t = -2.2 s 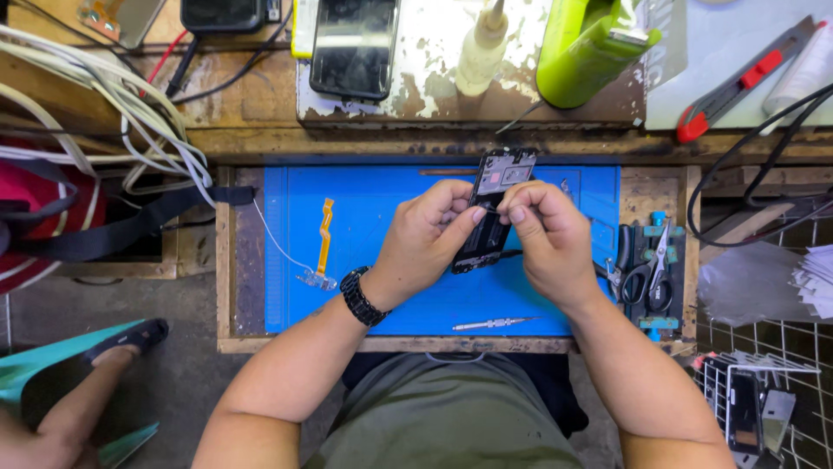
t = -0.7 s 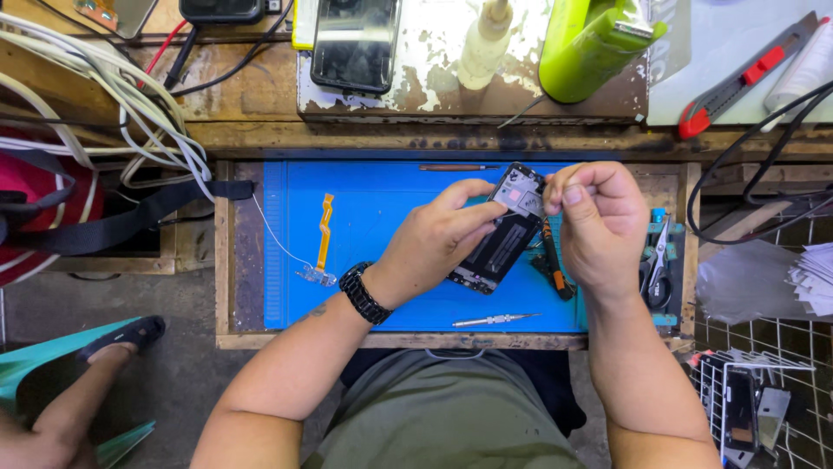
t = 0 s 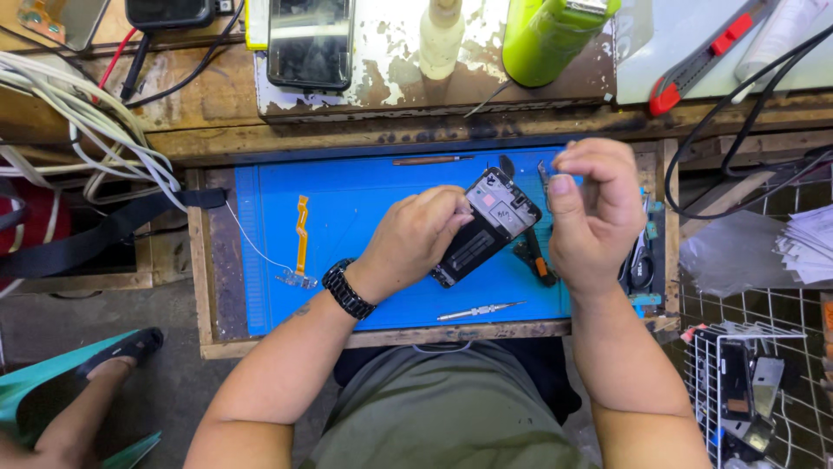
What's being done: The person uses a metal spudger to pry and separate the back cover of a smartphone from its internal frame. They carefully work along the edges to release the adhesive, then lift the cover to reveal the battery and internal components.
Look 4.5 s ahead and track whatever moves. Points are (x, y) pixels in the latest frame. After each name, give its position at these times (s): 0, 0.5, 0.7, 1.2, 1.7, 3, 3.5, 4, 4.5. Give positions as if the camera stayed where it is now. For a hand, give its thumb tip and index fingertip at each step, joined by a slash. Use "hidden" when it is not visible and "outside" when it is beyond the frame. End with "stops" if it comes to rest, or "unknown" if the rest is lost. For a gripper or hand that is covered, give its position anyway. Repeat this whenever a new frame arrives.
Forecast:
black and silver smartphone frame: (485, 228) (479, 225) (479, 222) (481, 220) (478, 225) (475, 219) (474, 217) (466, 230) (463, 238)
left hand: (467, 223)/(459, 214) (442, 192)/(437, 184) (447, 200)/(447, 191) (460, 224)/(464, 213) (465, 217)/(461, 203) (433, 189)/(428, 182) (420, 186)/(416, 186) (169, 308)/(151, 319) (419, 295)/(423, 273)
right hand: (543, 181)/(554, 169) (500, 197)/(501, 158) (501, 193)/(502, 154) (498, 192)/(495, 157) (492, 195)/(489, 159) (502, 188)/(500, 154) (502, 189)/(502, 153) (494, 201)/(492, 160) (480, 207)/(476, 172)

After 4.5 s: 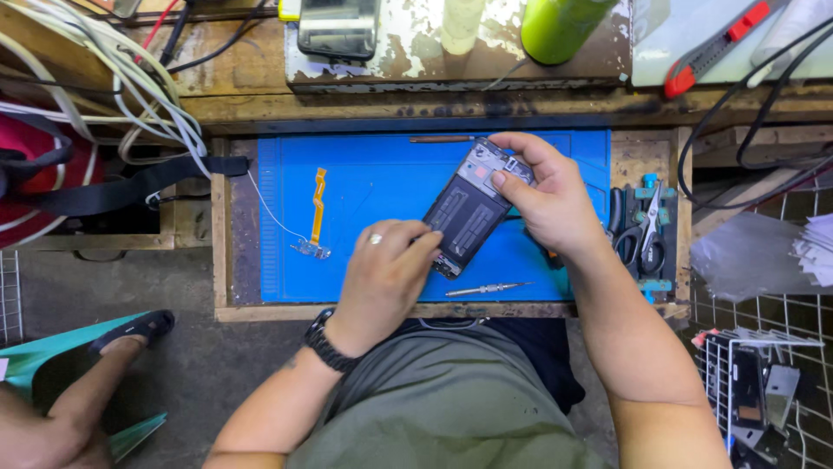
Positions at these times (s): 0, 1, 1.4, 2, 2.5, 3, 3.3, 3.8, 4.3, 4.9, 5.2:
black and silver smartphone frame: (475, 207) (472, 207) (470, 207) (470, 209) (469, 216) (470, 227) (473, 225) (481, 204) (473, 200) (473, 198) (485, 181)
left hand: (429, 256)/(434, 233) (444, 259)/(454, 234) (446, 256)/(450, 243) (444, 262)/(444, 254) (447, 254)/(445, 247) (461, 224)/(457, 218) (472, 205)/(469, 196) (474, 176)/(466, 168) (473, 170)/(466, 164) (467, 167)/(463, 137) (470, 185)/(464, 124)
right hand: (493, 176)/(490, 143) (488, 179)/(484, 146) (488, 179)/(484, 146) (484, 181)/(479, 149) (478, 188)/(469, 154) (479, 194)/(465, 159) (484, 187)/(474, 148) (481, 194)/(480, 173) (480, 195)/(476, 176) (483, 189)/(485, 184) (500, 177)/(502, 174)

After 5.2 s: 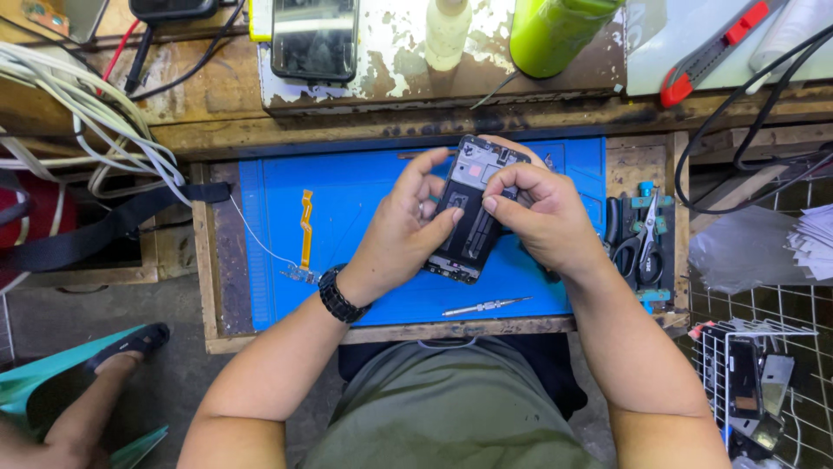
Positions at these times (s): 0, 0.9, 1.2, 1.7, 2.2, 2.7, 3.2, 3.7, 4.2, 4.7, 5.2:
black and silver smartphone frame: (474, 210) (463, 197) (466, 199) (468, 200) (461, 203) (450, 196) (450, 195) (460, 202) (442, 186) stops
left hand: (459, 215)/(449, 152) (450, 206)/(444, 159) (450, 206)/(444, 161) (449, 209)/(453, 158) (442, 209)/(451, 158) (439, 201)/(437, 154) (444, 203)/(437, 151) (450, 211)/(448, 161) (433, 192)/(425, 149) (427, 190)/(410, 148) (434, 192)/(420, 149)
right hand: (489, 205)/(491, 203) (522, 180)/(526, 179) (543, 165)/(546, 164) (582, 145)/(586, 142) (663, 120)/(670, 126) (480, 214)/(480, 203) (459, 222)/(458, 214) (464, 221)/(470, 210) (480, 209)/(481, 200) (455, 230)/(453, 219) (455, 226)/(456, 218)

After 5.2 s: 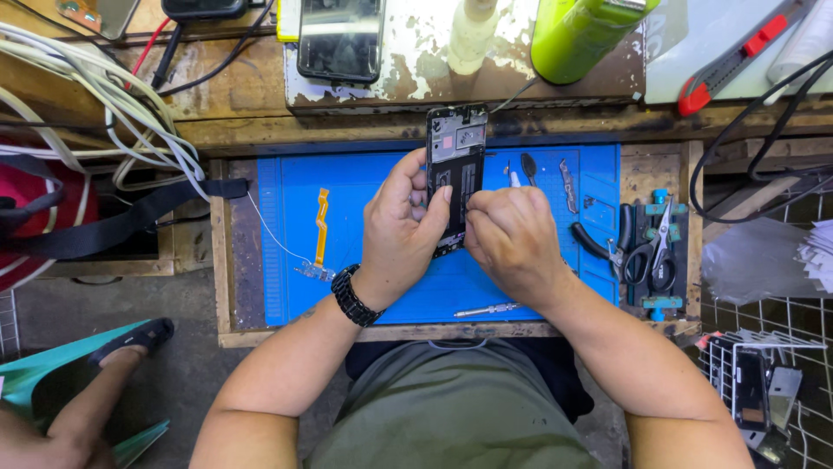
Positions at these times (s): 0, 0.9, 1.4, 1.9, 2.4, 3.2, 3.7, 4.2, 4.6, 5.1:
black and silver smartphone frame: (454, 179) (459, 179) (462, 176) (461, 179) (436, 168) (449, 175) (454, 174) (459, 177) (464, 179) (431, 161)
left hand: (449, 190)/(436, 147) (450, 189)/(437, 148) (446, 191)/(433, 151) (447, 189)/(437, 149) (428, 176)/(416, 139) (438, 182)/(425, 144) (440, 184)/(431, 144) (440, 183)/(438, 146) (436, 186)/(437, 150) (411, 162)/(406, 125)
right hand: (468, 225)/(470, 216) (479, 225)/(486, 218) (492, 223)/(496, 220) (499, 219)/(501, 221) (530, 195)/(534, 188) (524, 201)/(521, 199) (709, 216)/(719, 216) (752, 277)/(750, 280) (762, 286)/(761, 280) (787, 258)/(797, 258)

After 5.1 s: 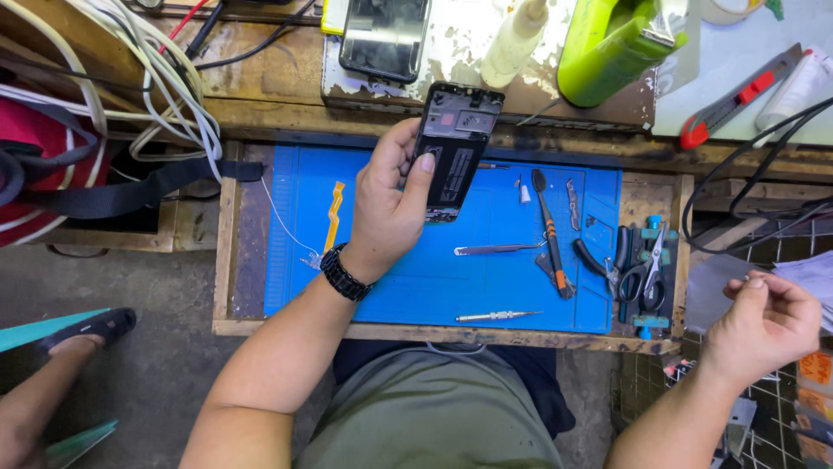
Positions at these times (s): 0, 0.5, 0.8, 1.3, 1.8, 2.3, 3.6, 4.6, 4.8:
black and silver smartphone frame: (453, 152) (453, 146) (453, 145) (456, 148) (461, 158) (454, 211) (462, 226) stops
left hand: (431, 153)/(431, 116) (427, 151)/(427, 114) (429, 151)/(426, 114) (429, 151)/(428, 118) (438, 161)/(442, 128) (447, 200)/(463, 173) (495, 413)/(515, 411) (485, 246)/(498, 199) (436, 258)/(457, 201)
right hand: (760, 279)/(769, 280) (773, 285)/(767, 285) (757, 285)/(761, 283) (770, 275)/(753, 287) (753, 268)/(776, 255) (624, 252)/(634, 237) (556, 243)/(567, 229) (516, 175)/(521, 157) (539, 160)/(543, 150)

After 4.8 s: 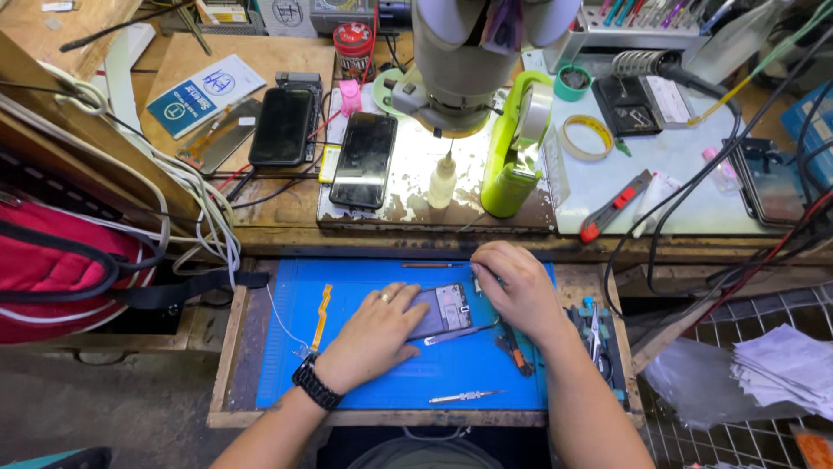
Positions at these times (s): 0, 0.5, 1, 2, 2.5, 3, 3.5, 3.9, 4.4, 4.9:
black and silver smartphone frame: (427, 313) (427, 308) (470, 249) (459, 254) (452, 256) (451, 257) (451, 257) (448, 277) (451, 283) (446, 295)
left hand: (415, 349)/(426, 301) (418, 346)/(429, 283) (480, 283)/(441, 217) (470, 277)/(434, 227) (462, 278)/(423, 230) (460, 275)/(424, 227) (456, 274)/(425, 228) (445, 258)/(442, 236) (445, 264)/(444, 247) (446, 264)/(447, 257)
right hand: (475, 266)/(476, 259) (477, 261)/(478, 253) (532, 239)/(531, 226) (697, 262)/(700, 256) (725, 336)/(726, 325) (723, 336)/(739, 332) (506, 261)/(521, 218) (477, 246)/(474, 221) (479, 255)/(475, 238) (468, 255)/(464, 241)

